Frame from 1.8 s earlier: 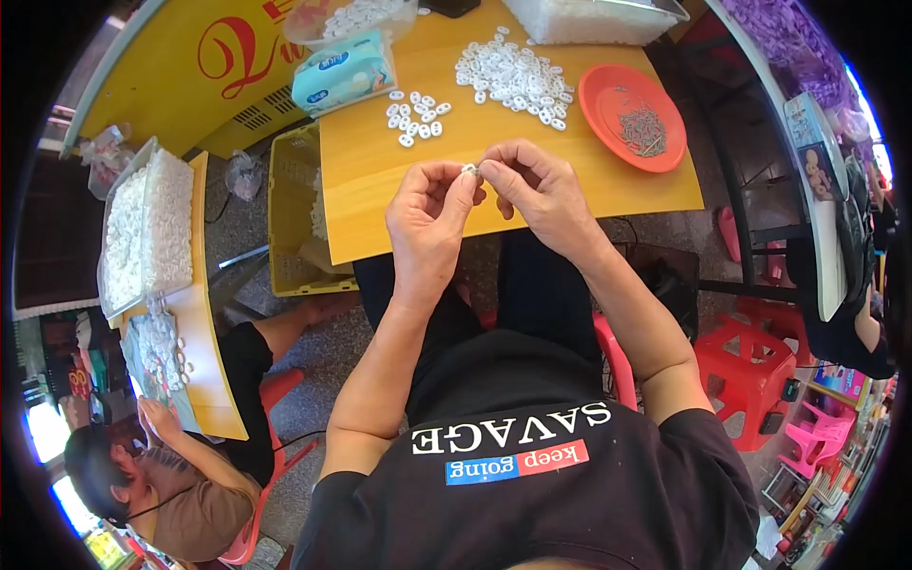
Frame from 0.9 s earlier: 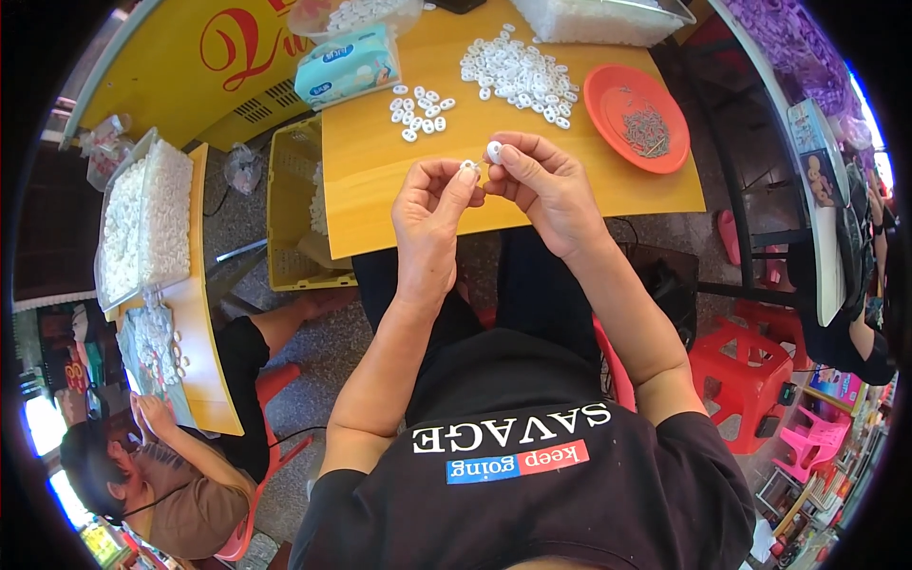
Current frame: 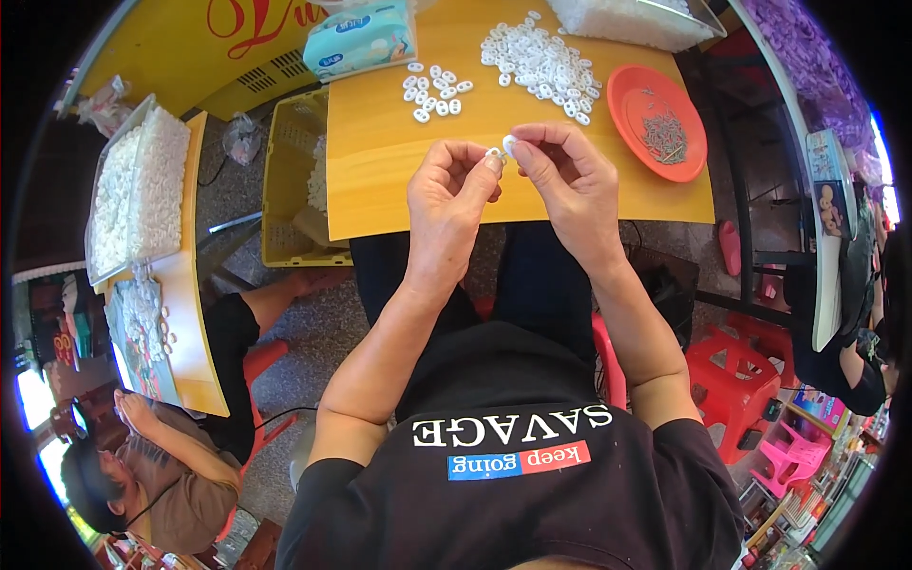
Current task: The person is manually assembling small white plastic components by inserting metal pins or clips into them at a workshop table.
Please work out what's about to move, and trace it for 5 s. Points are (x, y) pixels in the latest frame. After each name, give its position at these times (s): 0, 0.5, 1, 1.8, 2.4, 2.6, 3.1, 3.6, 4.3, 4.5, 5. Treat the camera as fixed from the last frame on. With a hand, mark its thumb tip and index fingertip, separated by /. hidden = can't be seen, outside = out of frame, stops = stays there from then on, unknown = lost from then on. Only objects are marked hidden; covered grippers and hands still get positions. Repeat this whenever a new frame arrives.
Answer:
white oval plastic piece with metal clip: (493, 154) (497, 148) (480, 177) (439, 177) hidden hidden hidden hidden hidden hidden hidden
white oval plastic cap: (509, 144) (502, 144) (482, 173) (441, 176) hidden hidden hidden hidden hidden hidden hidden
white oval two-hole plastic piece: hidden hidden hidden hidden hidden hidden hidden (569, 147) (561, 152) (545, 150) (543, 163)
left hand: (497, 158)/(492, 157) (498, 158)/(496, 157) (480, 186)/(500, 160) (441, 184)/(463, 172) (295, 165)/(266, 153) (341, 161)/(316, 137) (475, 164)/(472, 135) (472, 163)/(470, 138) (476, 167)/(478, 144) (494, 166)/(498, 148) (537, 177)/(548, 159)
right hand: (520, 149)/(519, 131) (516, 153)/(512, 140) (501, 171)/(487, 133) (460, 175)/(456, 128) (548, 92)/(556, 89) (551, 94)/(558, 91) (562, 108)/(565, 101) (561, 86)/(563, 85) (571, 156)/(577, 152) (556, 157)/(562, 154) (556, 161)/(547, 165)

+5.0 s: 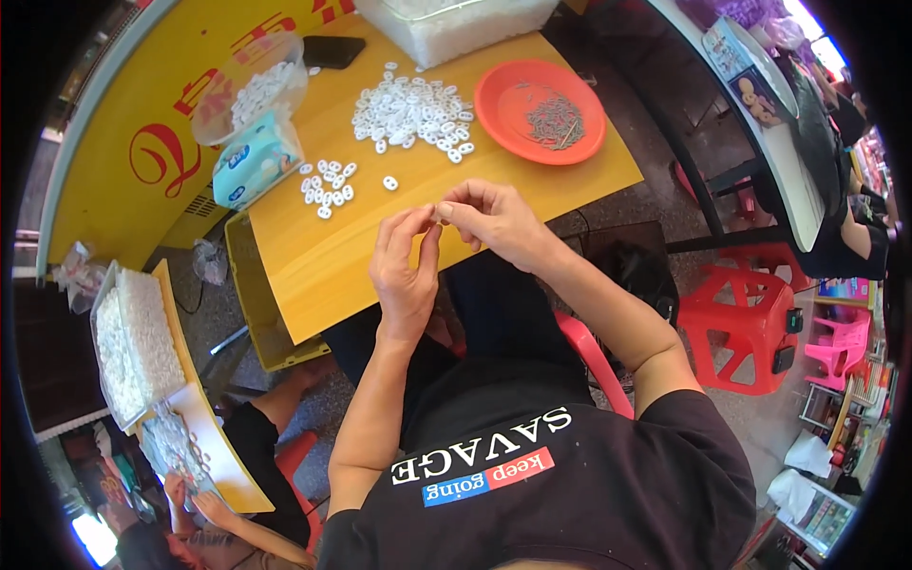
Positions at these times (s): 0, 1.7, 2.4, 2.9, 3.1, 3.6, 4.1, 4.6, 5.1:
white oval two-hole plastic piece: (435, 212) (447, 221) (448, 222) (449, 223) (449, 223) (449, 223) (436, 207) (408, 216) (391, 232)
right hand: (442, 206)/(441, 211) (552, 119)/(549, 114) (538, 114)/(536, 109) (526, 99)/(529, 94) (534, 103)/(536, 96) (514, 114)/(518, 111) (522, 94)/(511, 85) (419, 199)/(413, 203) (396, 215)/(398, 222)

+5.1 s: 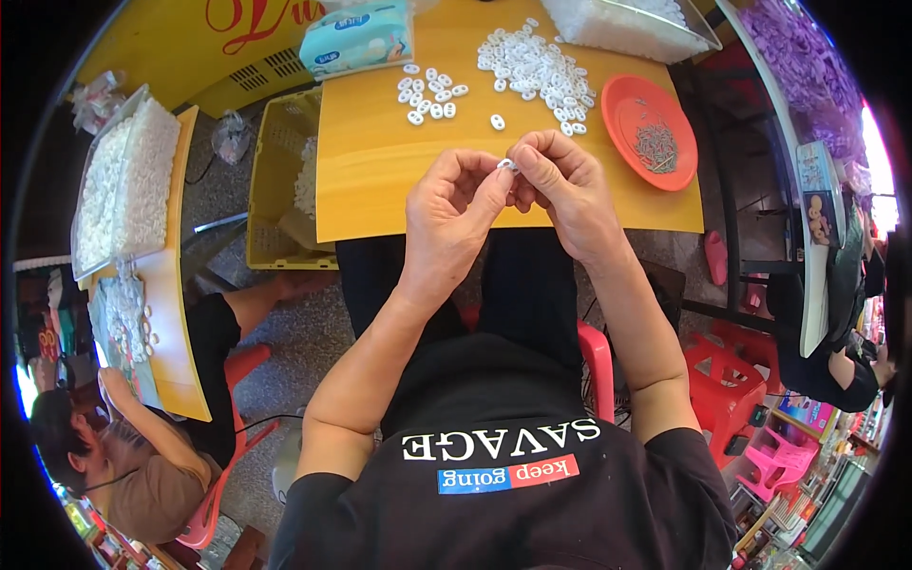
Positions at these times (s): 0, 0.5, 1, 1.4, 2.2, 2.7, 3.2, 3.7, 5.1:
white oval two-hole plastic piece: (506, 165) (503, 162) (505, 175) (512, 177) (497, 168) (497, 179) (496, 177) (470, 164) (485, 155)
white oval plastic cap: (497, 123) (497, 123) (497, 123) (497, 123) (497, 123) (497, 123) (497, 123) (496, 121) (495, 150)
small metal pin: (525, 162) (519, 168) (513, 174) (518, 180) (510, 169) (503, 183) (502, 182) (479, 165) hidden
left hand: (508, 173)/(504, 168) (506, 169)/(503, 169) (506, 178)/(502, 178) (512, 183)/(512, 185) (495, 169)/(495, 172) (499, 184)/(497, 187) (497, 180)/(498, 182) (468, 166)/(470, 169) (483, 156)/(484, 160)
right hand: (525, 151)/(515, 159) (519, 155)/(511, 162) (528, 168)/(533, 159) (524, 183)/(543, 180) (529, 170)/(533, 163) (507, 181)/(523, 181) (508, 173)/(521, 181) (504, 117)/(507, 115) (504, 147)/(496, 141)

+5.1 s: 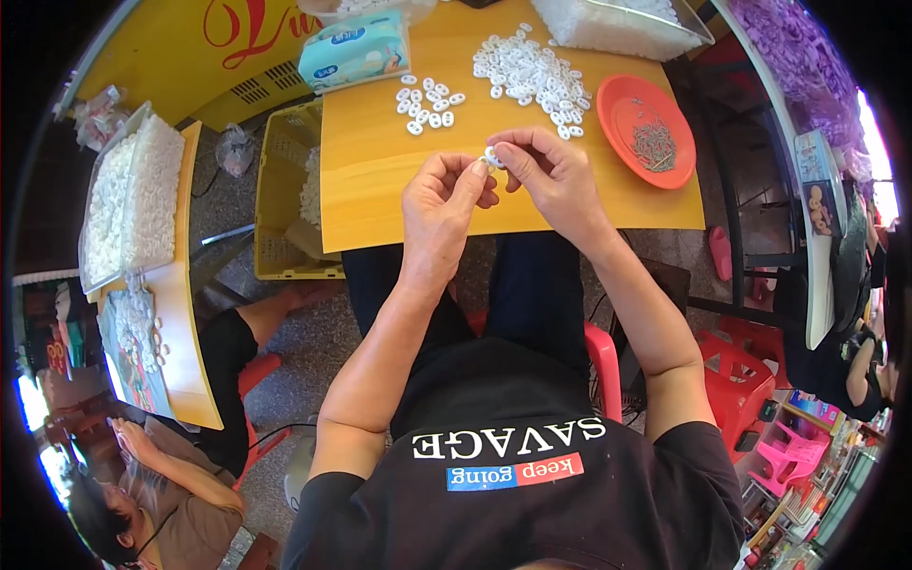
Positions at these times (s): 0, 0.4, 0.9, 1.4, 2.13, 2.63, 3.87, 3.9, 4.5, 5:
white oval plastic cap: (493, 155) (486, 152) (490, 167) (463, 170) hidden hidden hidden hidden hidden hidden
white oval two-hole plastic piece: hidden hidden hidden hidden hidden hidden (559, 116) (559, 115) (534, 114) (499, 123)
left hand: (481, 162)/(483, 166) (482, 158)/(486, 164) (476, 171)/(499, 152) (458, 174)/(493, 149) (333, 166)/(358, 154) (394, 287)/(447, 266) (804, 474)/(824, 499) (800, 482)/(825, 507) (735, 495)/(774, 537) (515, 168)/(521, 163)
right hand: (501, 152)/(494, 147) (496, 155)/(496, 148) (503, 157)/(497, 122) (480, 167)/(483, 114) (404, 197)/(410, 121) (551, 165)/(552, 161) (560, 122)/(559, 113) (558, 120)/(558, 112) (540, 132)/(540, 126) (520, 144)/(510, 112)

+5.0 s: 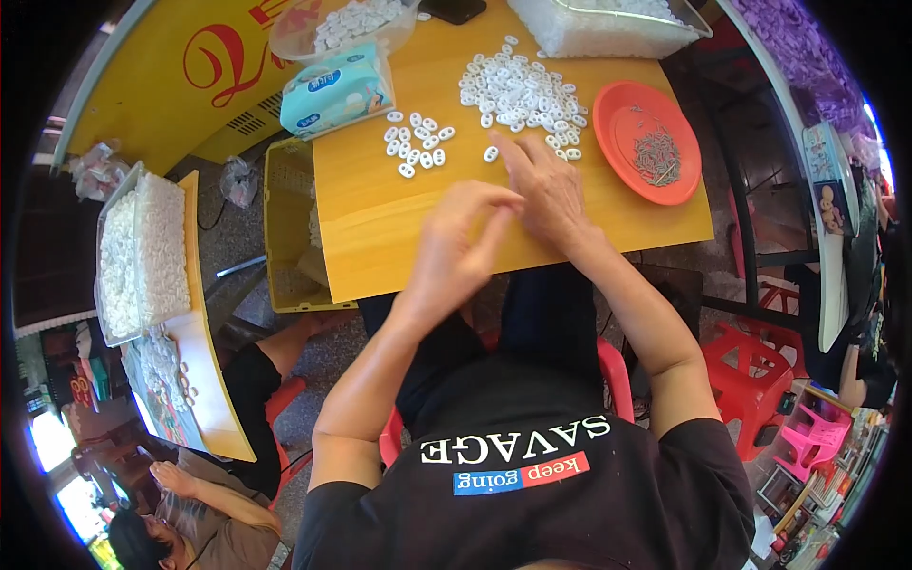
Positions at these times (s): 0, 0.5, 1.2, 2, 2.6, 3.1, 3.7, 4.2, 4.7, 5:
white oval two-hole plastic piece: (490, 154) (481, 157) (468, 161) stops
white oval two-hole plastic piece: hidden hidden hidden hidden hidden (512, 140) (511, 144) (505, 156) (510, 162) (510, 164)
cluster of white oval plastic caps: (418, 144) (418, 144) (418, 144) (418, 144) (418, 144) (418, 144) (418, 144) (418, 144) (418, 144) (454, 146)
left hand: (507, 213)/(513, 206) (483, 176)/(486, 161) (463, 148)/(464, 130) (500, 125)/(506, 115) (493, 129)/(492, 117) (455, 133)/(460, 122) (462, 144)/(482, 128) (473, 149)/(493, 139) (426, 154)/(440, 135) (482, 167)/(468, 116)
right hand: (514, 173)/(500, 141) (517, 174)/(507, 162) (511, 174)/(506, 165) (510, 175)/(506, 163) (512, 177)/(503, 160) (516, 170)/(510, 153) (517, 164)/(516, 150) (514, 164)/(521, 161) (514, 165)/(520, 161) (521, 162)/(523, 154)

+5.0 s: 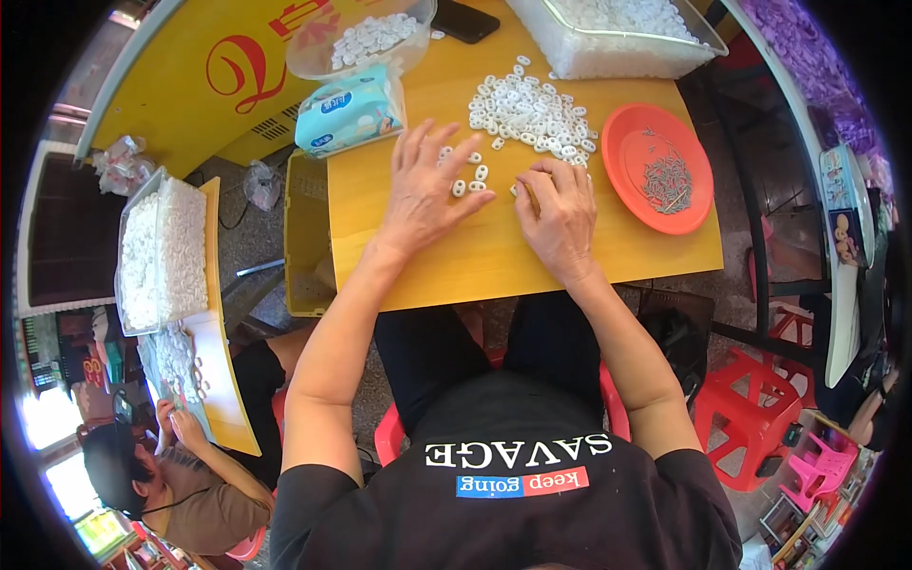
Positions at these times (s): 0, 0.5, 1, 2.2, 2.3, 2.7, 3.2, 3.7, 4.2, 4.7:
cluster of white oval plastic caps: (459, 171) (431, 165) (426, 172) stops
small bunch of white oval plastic pieces: hidden (567, 165) (567, 165) (566, 163) (562, 166) (558, 165) (559, 172) (562, 193) (558, 193) (554, 189)
left hand: (487, 191)/(474, 141) (468, 188)/(470, 174) (513, 222)/(518, 211) (515, 221)/(517, 214) (515, 221)/(517, 214) (514, 221)/(516, 212) (512, 218)/(516, 211) (530, 190)/(531, 184) (539, 185)/(562, 152) (527, 181)/(550, 146)
right hand: (525, 187)/(527, 180) (592, 222)/(591, 206) (561, 224)/(559, 190) (542, 219)/(551, 178) (540, 211)/(550, 171) (534, 218)/(544, 175) (533, 224)/(551, 178) (584, 240)/(595, 201) (569, 230)/(577, 186) (562, 201)/(573, 159)

